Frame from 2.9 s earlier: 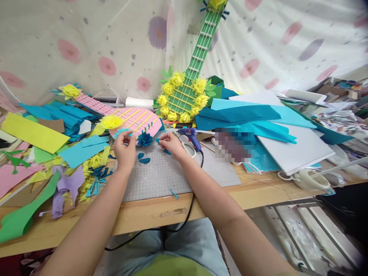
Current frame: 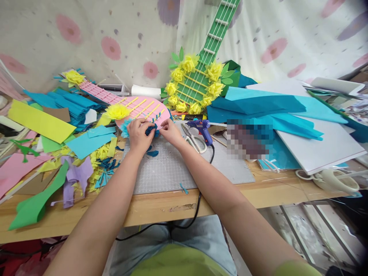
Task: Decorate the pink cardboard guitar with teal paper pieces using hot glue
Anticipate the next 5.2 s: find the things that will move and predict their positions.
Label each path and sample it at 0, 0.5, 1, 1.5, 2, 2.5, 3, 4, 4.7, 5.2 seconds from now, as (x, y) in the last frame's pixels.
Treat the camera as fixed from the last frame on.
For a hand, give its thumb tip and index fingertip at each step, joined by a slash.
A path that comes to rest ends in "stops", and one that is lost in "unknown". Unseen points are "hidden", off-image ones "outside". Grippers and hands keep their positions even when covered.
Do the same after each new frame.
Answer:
purple hot glue gun: (202, 128) (202, 128) (202, 128) (202, 128) (202, 128) (202, 128) (202, 128) (200, 126) (200, 126) (203, 121)
left hand: (154, 129)/(154, 126) (154, 129)/(154, 126) (151, 127)/(151, 123) (147, 128)/(149, 123) (146, 128)/(149, 123) (138, 135)/(139, 137) (150, 150)/(148, 147) (149, 145)/(148, 148) stops
right hand: (160, 131)/(161, 126) (160, 131)/(161, 127) (163, 126)/(163, 125) (163, 126)/(163, 126) (165, 126)/(164, 125) (180, 138)/(180, 136) (195, 139)/(205, 145) (196, 131)/(200, 132) (196, 131)/(200, 132) (200, 126)/(204, 126)

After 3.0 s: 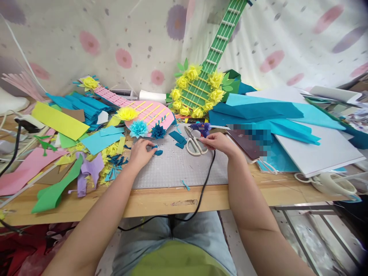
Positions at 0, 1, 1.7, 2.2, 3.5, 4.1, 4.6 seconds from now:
purple hot glue gun: (202, 128) (202, 129) (202, 129) (205, 124) (183, 137) (180, 140) (179, 141)
left hand: (155, 149)/(153, 147) (155, 145)/(154, 147) (152, 147)/(152, 147) (154, 145)/(151, 146) (157, 141)/(153, 143) stops
right hand: (198, 140)/(207, 146) (199, 134)/(202, 134) (199, 134)/(203, 134) (202, 129)/(206, 129) (176, 143)/(177, 140) (174, 147)/(173, 142) (173, 147)/(172, 142)

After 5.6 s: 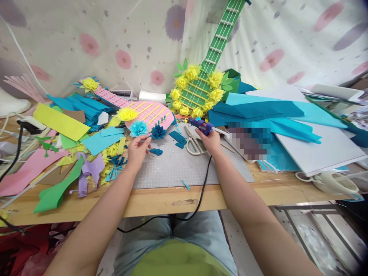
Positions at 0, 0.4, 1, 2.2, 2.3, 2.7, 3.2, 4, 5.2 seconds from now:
left hand: (152, 138)/(150, 137) (146, 135)/(143, 135) (147, 136)/(144, 135) (152, 141)/(142, 135) (152, 140)/(142, 135) (152, 141)/(145, 133) stops
right hand: (195, 130)/(198, 130) (196, 131)/(202, 131) (184, 146)/(191, 146) (178, 138)/(181, 138) stops

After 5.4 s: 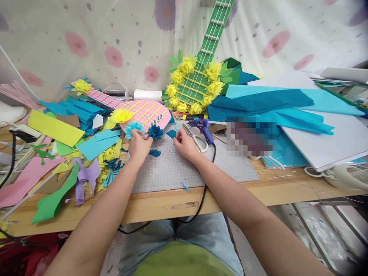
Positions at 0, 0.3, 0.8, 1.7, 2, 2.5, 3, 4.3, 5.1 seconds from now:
left hand: (149, 139)/(141, 132) (150, 138)/(142, 131) (149, 138)/(140, 131) (151, 139)/(144, 128) (151, 138)/(144, 127) (151, 138)/(144, 126) (150, 138)/(144, 126) (152, 140)/(141, 130) (115, 135)/(98, 126)

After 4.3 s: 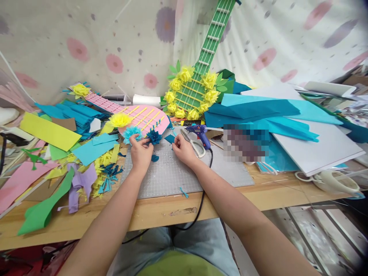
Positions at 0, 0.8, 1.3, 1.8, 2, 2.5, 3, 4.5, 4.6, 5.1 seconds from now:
purple hot glue gun: (200, 132) (200, 132) (200, 132) (200, 132) (199, 131) (192, 130) (172, 146) (204, 130) (204, 130) (200, 132)
small teal paper leaf piece: (149, 157) (149, 157) (149, 157) (148, 153) (146, 150) (146, 149) (147, 148) (137, 145) (133, 145) (123, 143)
left hand: (151, 144)/(140, 134) (114, 140)/(98, 131) (144, 153)/(144, 149) (147, 155)/(147, 152) (145, 151)/(145, 151) (146, 151)/(142, 146) (147, 151)/(139, 144) (141, 147)/(134, 144) (137, 146)/(132, 144) (129, 140)/(125, 140)
right hand: (174, 145)/(175, 144) (175, 144)/(177, 143) (178, 144)/(179, 142) (203, 141)/(210, 141) (195, 136)/(201, 133) (186, 137)/(188, 139) (169, 153)/(170, 150) (197, 131)/(201, 133) (197, 133)/(202, 134) (198, 141)/(207, 138)

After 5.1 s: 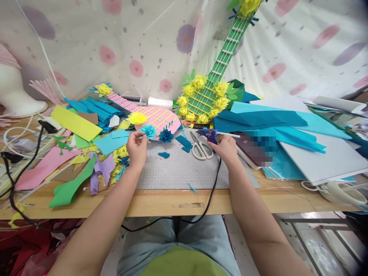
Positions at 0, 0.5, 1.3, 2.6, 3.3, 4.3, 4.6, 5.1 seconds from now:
small teal paper leaf piece: (141, 137) (132, 127) (148, 122) hidden hidden hidden hidden hidden
left hand: (146, 135)/(143, 135) (139, 132)/(127, 128) (156, 135)/(150, 123) (155, 136)/(151, 122) (158, 134)/(152, 123) (154, 114)/(150, 100) (158, 137)/(161, 123) (164, 145)/(169, 131)
right hand: (207, 143)/(216, 141) (162, 139)/(161, 129) (176, 155)/(176, 153) (179, 153)/(179, 153) (179, 153)/(179, 152) (179, 154)/(180, 153) (185, 156)/(182, 156) (197, 155)/(197, 156)

